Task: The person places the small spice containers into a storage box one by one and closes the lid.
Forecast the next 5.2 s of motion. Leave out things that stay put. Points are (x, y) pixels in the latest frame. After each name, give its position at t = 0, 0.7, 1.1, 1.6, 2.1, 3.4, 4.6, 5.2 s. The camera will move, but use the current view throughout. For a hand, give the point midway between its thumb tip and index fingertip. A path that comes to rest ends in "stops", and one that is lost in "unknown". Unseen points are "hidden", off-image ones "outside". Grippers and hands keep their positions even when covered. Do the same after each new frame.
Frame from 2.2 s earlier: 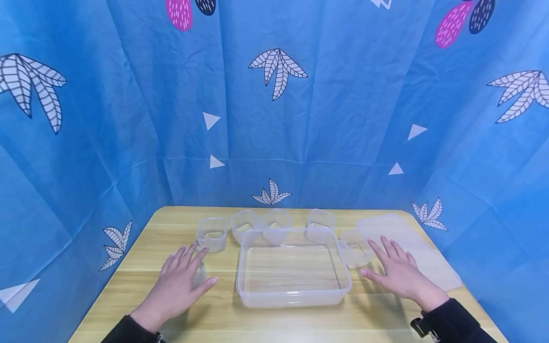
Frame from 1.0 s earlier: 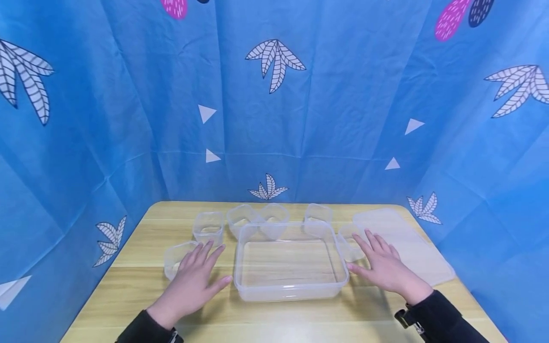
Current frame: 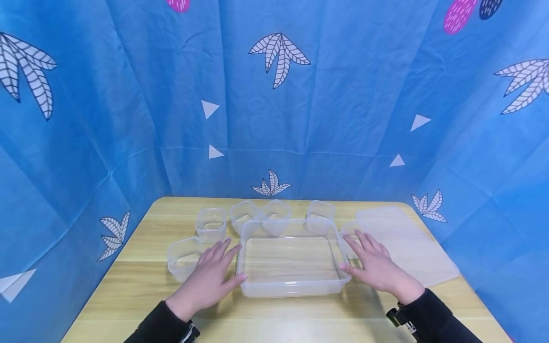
right hand: (337, 249) (330, 256) (327, 259) (325, 259) (328, 252) (332, 250) (338, 252) (337, 252)

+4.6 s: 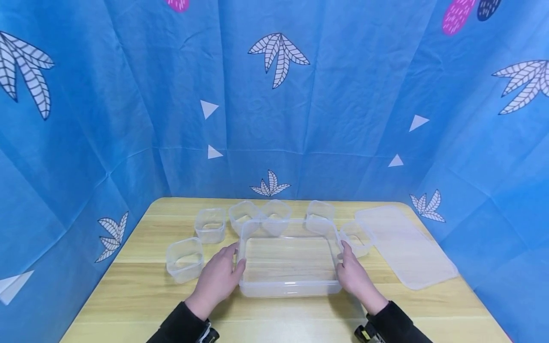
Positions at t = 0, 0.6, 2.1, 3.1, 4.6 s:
left hand: (235, 252) (225, 248) (192, 258) (191, 269) (190, 262)

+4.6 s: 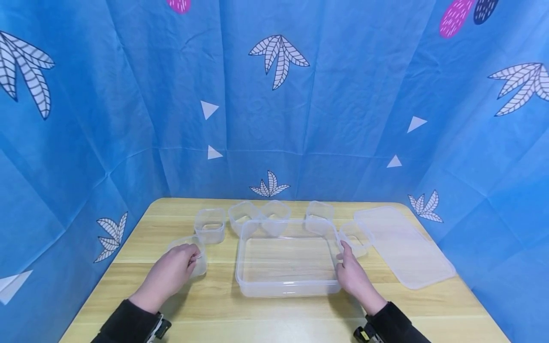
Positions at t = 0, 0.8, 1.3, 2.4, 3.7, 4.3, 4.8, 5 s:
small clear plastic container: (189, 257) (197, 245) (208, 236) (233, 226) (254, 232) (256, 237) (256, 241) (256, 243)
left hand: (190, 262) (198, 248) (209, 240) (235, 234) (257, 236) (258, 242) (256, 245) (257, 247)

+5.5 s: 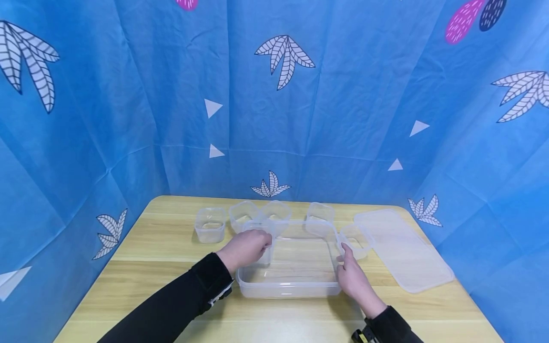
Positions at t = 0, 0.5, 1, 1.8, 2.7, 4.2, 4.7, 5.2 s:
left hand: (257, 249) (258, 251) (256, 253) (257, 252) (257, 249) (257, 247) (251, 239) (242, 227)

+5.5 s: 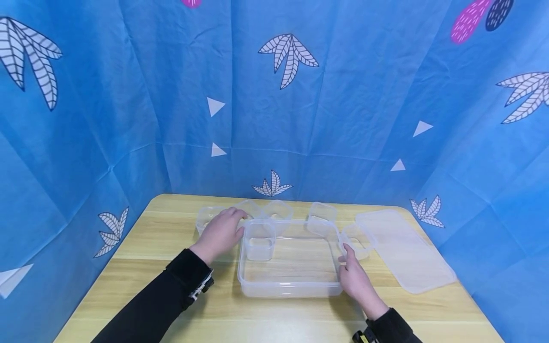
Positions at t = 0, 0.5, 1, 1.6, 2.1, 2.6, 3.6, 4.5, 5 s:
small clear plastic container: (210, 222) (210, 222) (210, 222) (211, 224) (212, 224) (211, 224) (215, 225) (220, 219) (227, 215)
left hand: (239, 223) (227, 221) (218, 220) (216, 225) (217, 228) (214, 231) (217, 228) (223, 223) (230, 221)

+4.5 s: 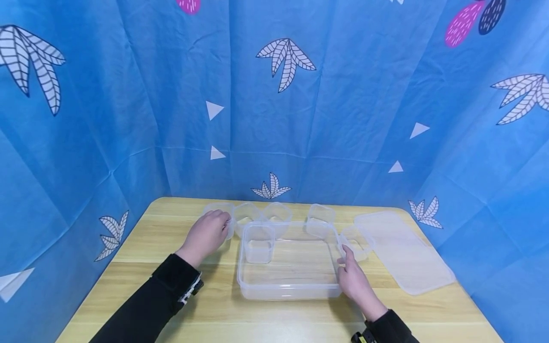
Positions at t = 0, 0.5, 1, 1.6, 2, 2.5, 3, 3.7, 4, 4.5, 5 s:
small clear plastic container: (220, 221) (226, 217) (238, 218) (260, 222) (274, 224) (279, 227) (285, 231) (288, 237) (288, 242) (289, 248) (289, 252)
left hand: (222, 225) (230, 223) (242, 225) (266, 232) (277, 232) (283, 235) (287, 239) (292, 243) (293, 247) (291, 253) (291, 258)

